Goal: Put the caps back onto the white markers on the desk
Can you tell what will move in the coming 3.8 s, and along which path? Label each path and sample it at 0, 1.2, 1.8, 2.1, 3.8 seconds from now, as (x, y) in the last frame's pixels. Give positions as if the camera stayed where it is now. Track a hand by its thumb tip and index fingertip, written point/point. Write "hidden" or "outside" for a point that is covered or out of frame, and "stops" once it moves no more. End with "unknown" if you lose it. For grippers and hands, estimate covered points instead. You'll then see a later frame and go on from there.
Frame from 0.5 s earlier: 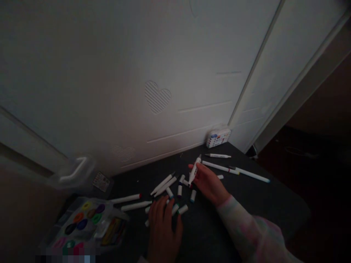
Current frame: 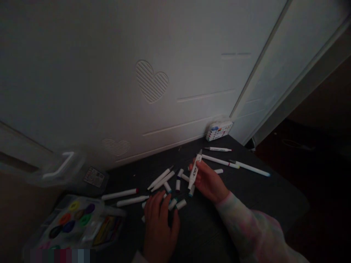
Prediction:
white dual-tip marker: (195, 172) (195, 168) (192, 171) (193, 171) (218, 140)
left hand: (172, 210)/(170, 197) (172, 226)/(180, 223) (175, 229)/(181, 224) (175, 229)/(181, 225) unknown
right hand: (195, 162)/(196, 164) (197, 158)/(193, 158) (195, 162)/(194, 165) (196, 162)/(195, 165) (232, 132)/(219, 134)

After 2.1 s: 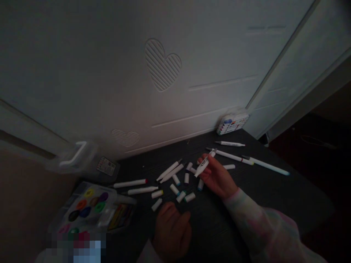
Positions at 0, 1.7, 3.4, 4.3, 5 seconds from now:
white dual-tip marker: (204, 165) (249, 133) (263, 149) (211, 170) (215, 164)
right hand: (208, 156)/(207, 160) (272, 122)/(248, 125) (270, 132)/(251, 139) (211, 154)/(209, 162) (213, 150)/(211, 157)

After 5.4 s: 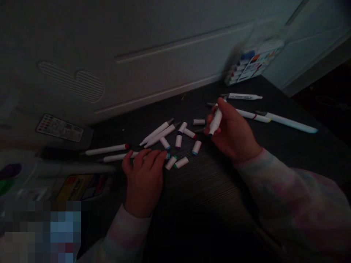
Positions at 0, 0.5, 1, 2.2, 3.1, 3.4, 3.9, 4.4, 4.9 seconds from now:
white dual-tip marker: (217, 120) (216, 121) (214, 121) (214, 120) (215, 121) (213, 123) (211, 135) (205, 164) (215, 167)
white cap with blue end: (166, 155) (166, 165) (167, 156) (172, 153) hidden hidden hidden hidden hidden
white cap with blue end: (165, 143) (165, 143) (165, 143) hidden (169, 159) (168, 157) (171, 152) (177, 155) (183, 161)
left hand: (161, 162)/(167, 154) (160, 167)/(165, 160) (158, 163)/(163, 154) (160, 152)/(170, 145) (173, 166)/(172, 148) (171, 164)/(171, 149) (172, 159)/(177, 145) (176, 164)/(184, 145) (183, 182)/(188, 139)
right hand: (218, 97)/(214, 111) (216, 98)/(214, 111) (215, 99)/(213, 111) (216, 100)/(215, 111) (215, 102)/(213, 112) (215, 101)/(212, 112) (213, 118)/(214, 122) (179, 167)/(174, 157) (182, 177)/(179, 165)

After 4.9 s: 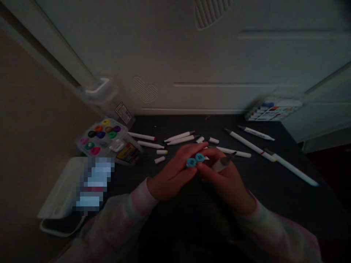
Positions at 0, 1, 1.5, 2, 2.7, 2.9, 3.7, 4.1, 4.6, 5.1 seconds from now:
white dual-tip marker: (219, 166) (198, 159) (241, 143) hidden hidden hidden hidden (241, 67) hidden (213, 103)
white cap with blue end: (191, 163) (159, 142) (167, 125) (159, 91) (154, 86) (154, 84) (149, 67) (180, 75) (143, 110) (154, 112)
white cap with blue end: (200, 158) (194, 156) stops
left hand: (197, 168)/(208, 145) (165, 139)/(173, 140) (175, 123)/(179, 132) (160, 89)/(174, 81) (147, 75)/(174, 77) unknown
right hand: (197, 165)/(197, 158) (199, 162)/(193, 158) (253, 118)/(229, 138) unknown

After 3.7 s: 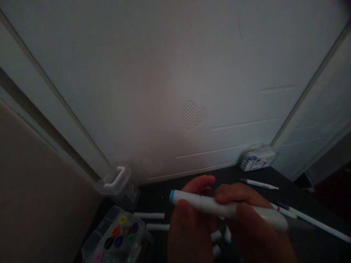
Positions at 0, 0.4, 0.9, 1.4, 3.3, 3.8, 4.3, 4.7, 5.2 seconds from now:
white dual-tip marker: (233, 210) (237, 197) (239, 229) (230, 220) hidden hidden hidden (184, 197) (187, 196)
white cap with blue end: (184, 199) (202, 199) (192, 245) (192, 231) hidden hidden hidden hidden hidden
white cap with blue end: (216, 236) (216, 236) (216, 236) (216, 236) (216, 236) (216, 236) (216, 236) (215, 234) (227, 249)
white cap with light blue end: (228, 235) (228, 235) hidden hidden (232, 234) outside (230, 232) hidden hidden
left hand: (181, 197)/(203, 182) (141, 199)/(178, 174) (164, 198)/(197, 185) (171, 195)/(202, 187) unknown
right hand: (236, 205)/(219, 204) (246, 181)/(233, 194) (226, 203)/(222, 228) (216, 198)/(215, 221) (234, 242)/(227, 230) outside/(236, 257) (235, 240)/(226, 230) (221, 240)/(213, 229) (229, 253)/(220, 240)

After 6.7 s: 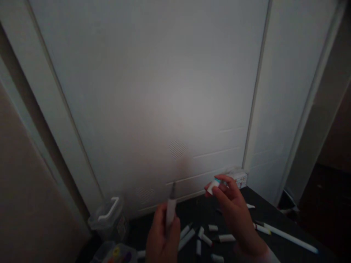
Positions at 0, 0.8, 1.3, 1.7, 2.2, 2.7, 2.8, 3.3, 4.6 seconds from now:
white dual-tip marker: (171, 212) (173, 210) (187, 213) (190, 218) (184, 219) (180, 220) (180, 220) (182, 220) (193, 226)
white cap with blue end: (214, 186) (187, 203) (205, 201) (215, 188) (215, 188) (207, 194) (206, 195) (199, 198) (210, 218)
left hand: (177, 212)/(175, 207) (181, 210)/(186, 217) (189, 212)/(200, 220) (189, 209)/(199, 222) (188, 225)/(187, 210) (181, 224)/(180, 210) (181, 224)/(181, 210) (183, 224)/(182, 210) (203, 232)/(194, 224)
right hand: (212, 188)/(214, 179) (218, 195)/(214, 184) (206, 215)/(207, 204) (221, 192)/(226, 189) (222, 190)/(222, 184) (214, 200)/(218, 195) (213, 202)/(217, 195) (208, 209)/(211, 194) (230, 193)/(215, 186)

